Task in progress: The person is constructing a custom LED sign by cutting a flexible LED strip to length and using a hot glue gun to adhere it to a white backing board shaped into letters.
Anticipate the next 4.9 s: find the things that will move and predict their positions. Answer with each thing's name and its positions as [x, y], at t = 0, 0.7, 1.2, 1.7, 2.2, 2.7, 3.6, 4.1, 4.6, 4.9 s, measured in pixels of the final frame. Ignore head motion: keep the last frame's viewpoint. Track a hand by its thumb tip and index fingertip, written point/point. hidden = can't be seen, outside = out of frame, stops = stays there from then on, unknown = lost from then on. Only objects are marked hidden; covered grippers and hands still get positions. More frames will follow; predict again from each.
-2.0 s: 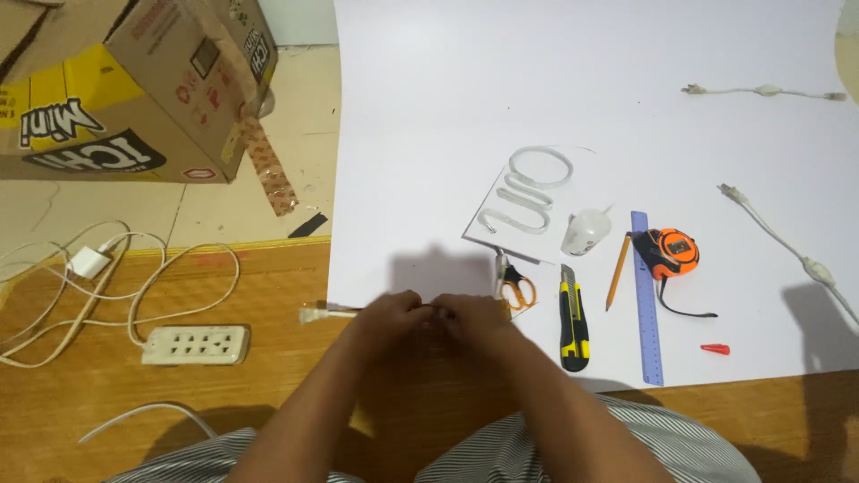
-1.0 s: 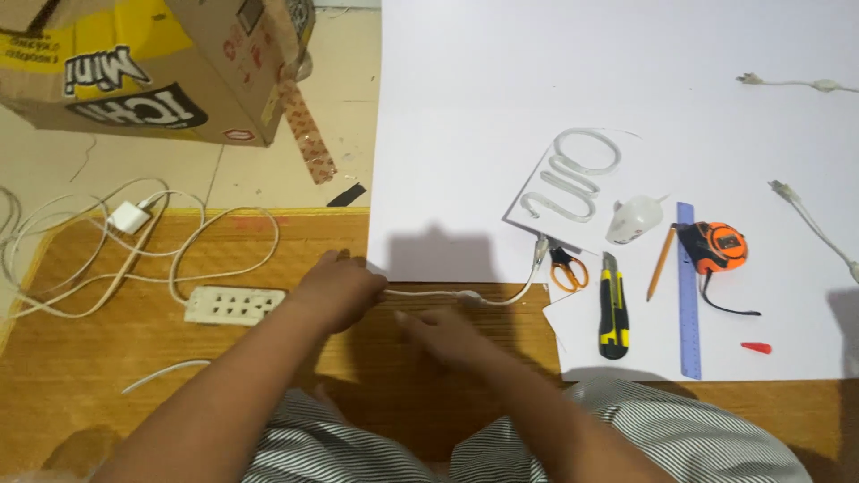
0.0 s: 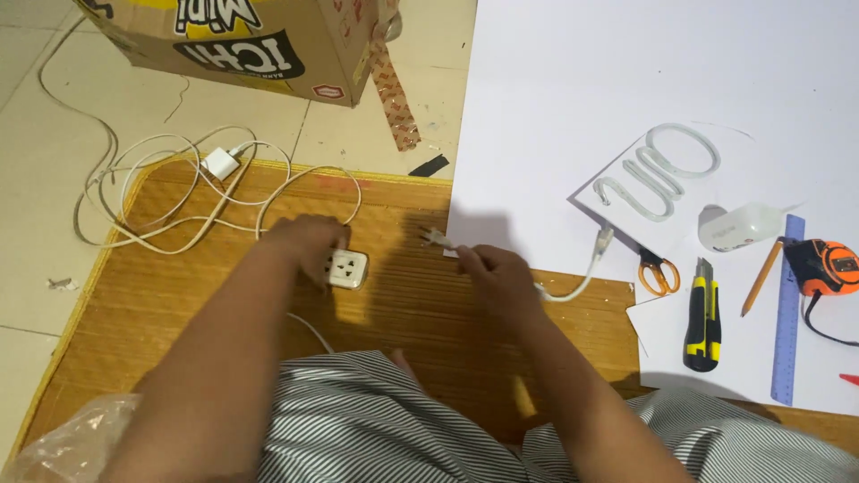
white power strip: [322, 266] [429, 274] [420, 267] [415, 255] [381, 233] [384, 235] [399, 229] [397, 228] [385, 228] [407, 241]
short white power cord with plug: [534, 288] [567, 301] [570, 301] [579, 298] [542, 278] [540, 274] [541, 276] [530, 269] [512, 256] [512, 256]
left hand: [320, 291]/[341, 253] [435, 297]/[438, 259] [407, 298]/[420, 258] [410, 276]/[419, 227] [369, 257]/[386, 216] [378, 268]/[387, 218] [386, 244]/[399, 224] [409, 213]/[402, 235] [382, 250]/[395, 217] [383, 264]/[402, 214]
right hand: [463, 250]/[458, 269] [501, 241]/[486, 257] [484, 248]/[487, 272] [473, 250]/[493, 266] [448, 245]/[456, 262] [451, 244]/[452, 250] [446, 242]/[454, 254] [439, 232]/[441, 250] [478, 239]/[488, 215] [647, 265]/[650, 258]

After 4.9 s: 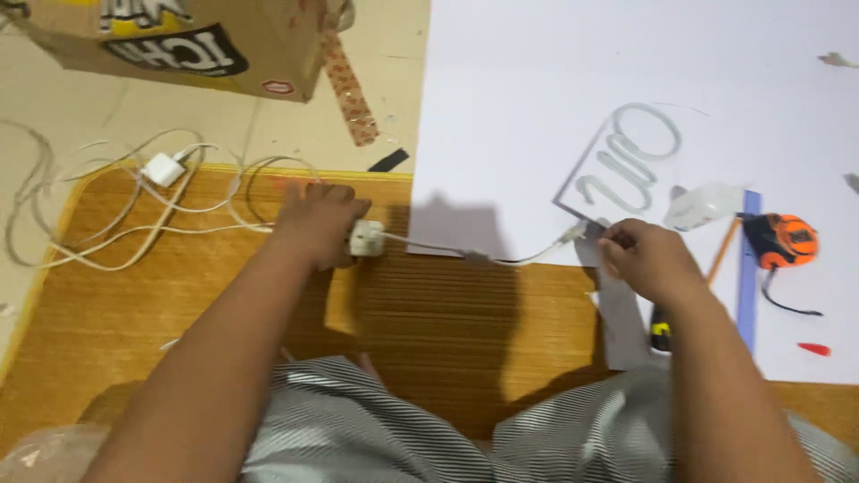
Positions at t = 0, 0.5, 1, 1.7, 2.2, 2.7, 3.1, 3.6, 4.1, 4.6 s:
white power strip: [349, 236] [343, 274] stops
short white power cord with plug: [475, 256] [470, 262] [467, 292] [446, 289] [451, 289] [443, 283] [440, 278] [441, 275] [439, 273] [432, 257]
white board with LED strip letters: [629, 168] [629, 168] [639, 174] [634, 181] [634, 183] [640, 178] [646, 188] [652, 189] [638, 195] [638, 197]
left hand: [344, 263]/[363, 211] [527, 277]/[523, 253] [535, 276]/[536, 257] [530, 256]/[525, 248] [527, 268]/[524, 271] [513, 259]/[520, 272] [513, 248]/[524, 264] [511, 246]/[520, 262] [523, 252]/[525, 263] [524, 246]/[520, 247]
right hand: [605, 252]/[609, 245] [578, 246]/[577, 256] [578, 240]/[570, 246] [573, 218]/[563, 217] [573, 220]/[565, 219] [565, 210]/[565, 222] [564, 205]/[569, 221] [569, 203]/[568, 220] [565, 210]/[564, 224] [564, 215]/[557, 218]

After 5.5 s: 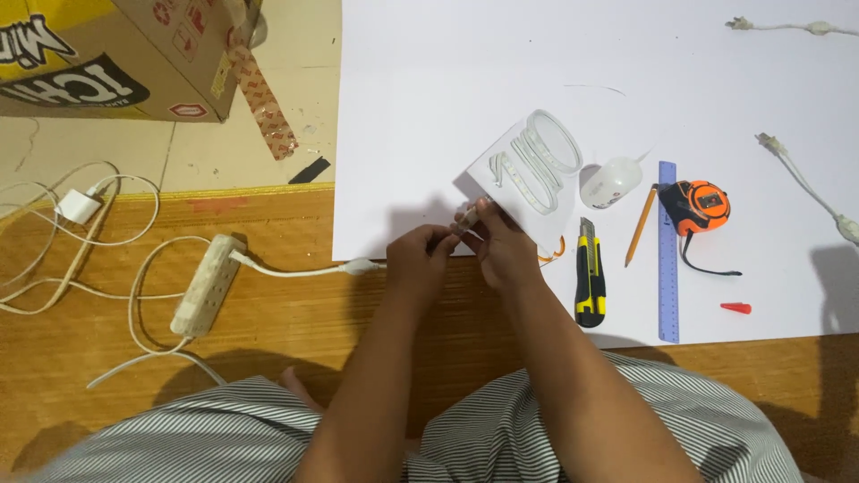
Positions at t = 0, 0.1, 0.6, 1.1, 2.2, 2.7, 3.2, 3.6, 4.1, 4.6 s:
short white power cord with plug: [358, 267] [362, 270] [364, 281] [377, 294] [366, 285] [367, 283] stops
white board with LED strip letters: [529, 172] [530, 172] [530, 175] [529, 172] [521, 156] stops
left hand: [452, 239]/[451, 238] [453, 240]/[454, 241] [454, 245]/[452, 247] [466, 254]/[462, 259] [452, 245]/[452, 249] [451, 245]/[454, 250] [455, 241]/[455, 247] [452, 234]/[452, 240] [450, 238]/[454, 240] [455, 241]/[463, 242]

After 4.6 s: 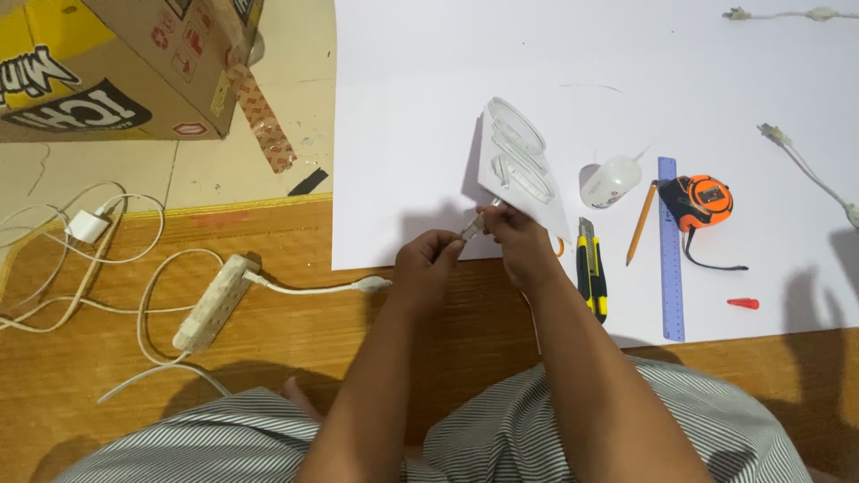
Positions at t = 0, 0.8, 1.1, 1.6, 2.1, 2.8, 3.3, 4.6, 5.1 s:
short white power cord with plug: [372, 283] [367, 282] [368, 279] [367, 281] [360, 280] [347, 281] [351, 279] stops
white board with LED strip letters: [519, 158] [518, 160] [516, 160] [519, 159] [512, 159] [512, 159] [511, 165] [518, 167] [517, 183]
left hand: [455, 244]/[464, 245] [455, 245]/[461, 245] [452, 243]/[458, 241] [457, 242]/[461, 242] [438, 227]/[451, 239] [424, 216]/[442, 237] [418, 210]/[439, 234] [431, 212]/[444, 240] [442, 211]/[454, 230]
right hand: [488, 207]/[483, 218] [483, 210]/[477, 213] [480, 204]/[475, 210] [487, 211]/[490, 213] [484, 201]/[482, 205] [462, 169]/[466, 192] [458, 175]/[454, 186] [466, 180]/[464, 187] [461, 181]/[462, 195]

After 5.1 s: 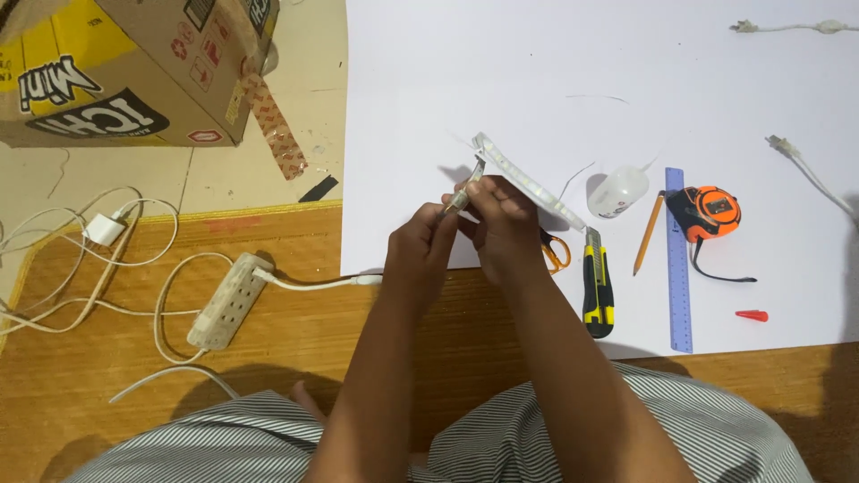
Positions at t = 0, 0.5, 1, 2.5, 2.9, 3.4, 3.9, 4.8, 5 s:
white power strip: [230, 301] [230, 301] [230, 301] [211, 259] [218, 275] stops
short white power cord with plug: [366, 279] [367, 275] [370, 278] [383, 270] [370, 270] [378, 267] [351, 295] [342, 308] [345, 310]
white board with LED strip letters: [525, 184] [525, 191] [521, 192] [493, 183] [493, 183] [522, 193] [525, 182] [453, 185] [459, 177]
left hand: [451, 212]/[462, 231] [456, 221]/[456, 235] [449, 228]/[450, 237] [240, 252]/[260, 242] [330, 231]/[332, 213] [415, 268]/[420, 257] [447, 230]/[442, 218] [403, 203]/[408, 200] [432, 223]/[433, 213]
right hand: [470, 183]/[471, 197] [477, 186]/[478, 197] [465, 190]/[473, 190] [319, 275]/[307, 267] [422, 237]/[434, 241] [507, 217]/[506, 232] [506, 204]/[511, 209] [455, 255]/[473, 258] [464, 250]/[481, 250]

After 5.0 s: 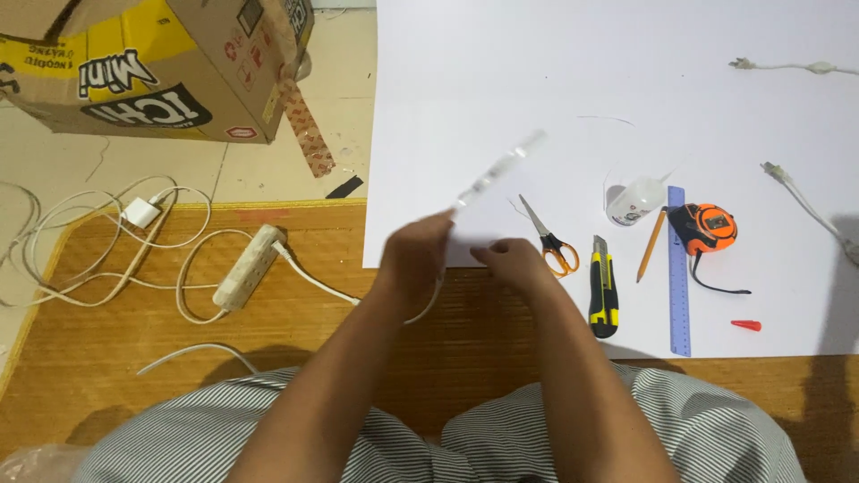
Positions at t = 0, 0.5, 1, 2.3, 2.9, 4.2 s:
short white power cord with plug: [365, 305] [374, 298] [375, 293] [358, 283] stops
white board with LED strip letters: [487, 180] [512, 201] [527, 207] [534, 206] [529, 210] [528, 216]
left hand: [452, 225]/[452, 215] [454, 275]/[426, 273] [441, 287]/[446, 273] [426, 259]/[435, 279] [425, 258]/[436, 276] [430, 253]/[435, 274]
right hand: [478, 254]/[493, 256] [508, 225]/[496, 224] [472, 221]/[470, 232] [472, 200]/[476, 218] [465, 208]/[464, 221] [465, 208]/[460, 228]

